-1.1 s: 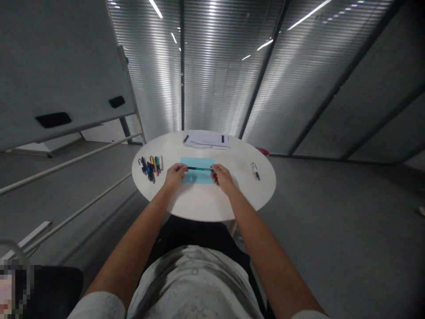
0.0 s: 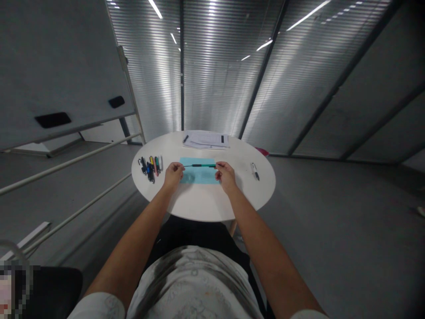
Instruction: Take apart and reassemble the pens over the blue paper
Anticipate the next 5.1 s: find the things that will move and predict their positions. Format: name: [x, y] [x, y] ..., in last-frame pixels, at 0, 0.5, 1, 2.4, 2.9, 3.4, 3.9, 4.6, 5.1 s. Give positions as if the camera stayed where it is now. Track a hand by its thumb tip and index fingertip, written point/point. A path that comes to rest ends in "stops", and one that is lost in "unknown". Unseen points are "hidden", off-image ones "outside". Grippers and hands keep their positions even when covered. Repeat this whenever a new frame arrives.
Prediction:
green pen barrel with black grip: [205, 166] [207, 164] [211, 162] [206, 168] [217, 165] [215, 168] stops
left hand: [184, 167]/[182, 167] [180, 165]/[182, 164] [190, 173]/[189, 173] [190, 172]/[191, 172] [184, 168]/[186, 168] [185, 172]/[187, 171] stops
right hand: [216, 164]/[217, 164] [219, 164]/[220, 163] [222, 163]/[223, 163] [217, 165]/[218, 165] [230, 164]/[230, 164] unknown

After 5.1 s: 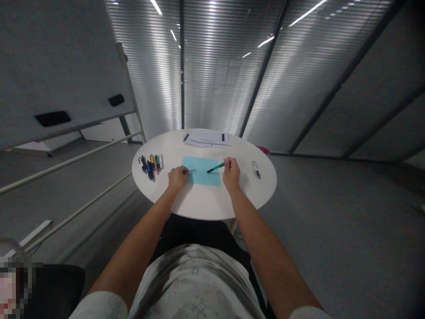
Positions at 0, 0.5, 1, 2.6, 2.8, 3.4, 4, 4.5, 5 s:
left hand: [187, 172]/[189, 172] [186, 172]/[188, 171] [189, 171]/[191, 170] [188, 171]/[189, 172] [188, 170]/[189, 173] [175, 162]/[182, 170] [173, 162]/[181, 170] [174, 166]/[178, 167] [174, 166]/[179, 168]
right hand: [228, 160]/[225, 161] [229, 160]/[227, 161] [218, 173]/[215, 171] [209, 174]/[207, 175] [208, 175]/[207, 177] [224, 170]/[222, 166] [220, 171]/[218, 169] [216, 173]/[215, 171] [214, 173]/[215, 172]

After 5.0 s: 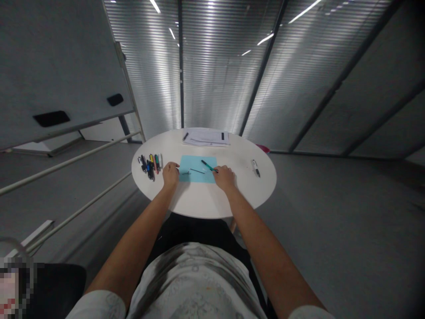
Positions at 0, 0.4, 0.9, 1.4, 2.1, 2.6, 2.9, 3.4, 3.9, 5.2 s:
green pen barrel with black grip: [210, 167] [214, 158] [222, 154] [213, 160] [203, 176] [204, 175] [207, 174] [213, 170] [216, 167] [208, 169]
left hand: [174, 165]/[179, 167] [174, 165]/[179, 167] [174, 165]/[179, 167] [175, 165]/[179, 167] [175, 165]/[180, 167] [175, 165]/[180, 167] [175, 165]/[180, 167] [194, 173]/[195, 172] [194, 174]/[196, 173] [200, 177]/[199, 176]
right hand: [214, 171]/[214, 170] [219, 165]/[218, 165] [216, 163]/[220, 162] [215, 166]/[212, 166] [206, 176]/[200, 170] [209, 175]/[201, 171] [212, 175]/[202, 168] [211, 170]/[203, 166] [211, 168]/[207, 167] [201, 171]/[201, 172]

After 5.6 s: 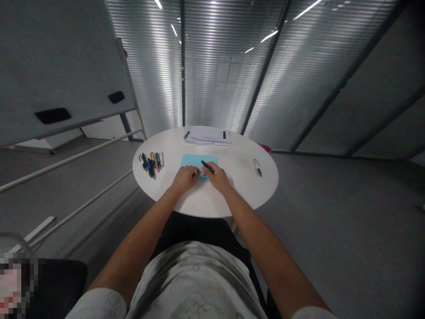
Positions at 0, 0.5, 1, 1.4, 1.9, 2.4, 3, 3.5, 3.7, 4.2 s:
left hand: [200, 173]/[199, 174] [193, 166]/[194, 165] [194, 167]/[195, 167] [196, 168]/[197, 170] [197, 169]/[197, 168] [197, 170]/[197, 169] [192, 170]/[195, 167] stops

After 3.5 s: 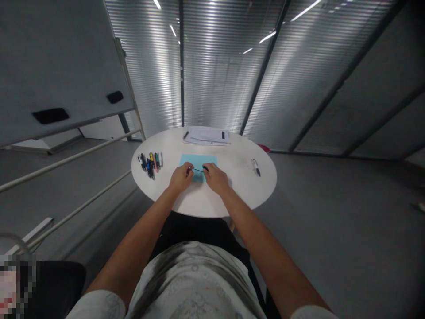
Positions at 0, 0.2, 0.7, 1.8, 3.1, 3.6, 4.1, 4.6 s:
right hand: [205, 170]/[203, 165] [203, 174]/[203, 166] [205, 172]/[205, 173] [200, 170]/[200, 168] [198, 172]/[196, 169] [198, 174]/[195, 172] [198, 175]/[197, 176] [199, 175]/[197, 175]

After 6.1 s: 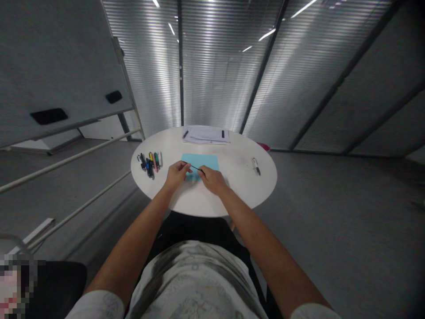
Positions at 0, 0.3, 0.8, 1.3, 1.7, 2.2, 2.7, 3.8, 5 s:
green pen barrel with black grip: [202, 171] [201, 171] [207, 166] [216, 165] [219, 161] [214, 166] [212, 167] stops
thin pen ink refill: [193, 166] [195, 168] [203, 161] [213, 158] [217, 154] [210, 159] [207, 161] [206, 163] [203, 165]
left hand: [191, 164]/[189, 168] [193, 167]/[193, 171] [192, 168]/[193, 172] [189, 171]/[192, 172] [185, 170]/[189, 168] [191, 174]/[192, 169] [189, 173]/[190, 172] [183, 171]/[187, 169] [181, 173]/[185, 168]
right hand: [199, 172]/[198, 171] [198, 172]/[197, 171] [204, 166]/[204, 164] [212, 162]/[210, 162] [217, 160]/[214, 157] [211, 163]/[210, 162] [208, 164]/[208, 164] [207, 165]/[207, 166] [205, 167]/[206, 168]

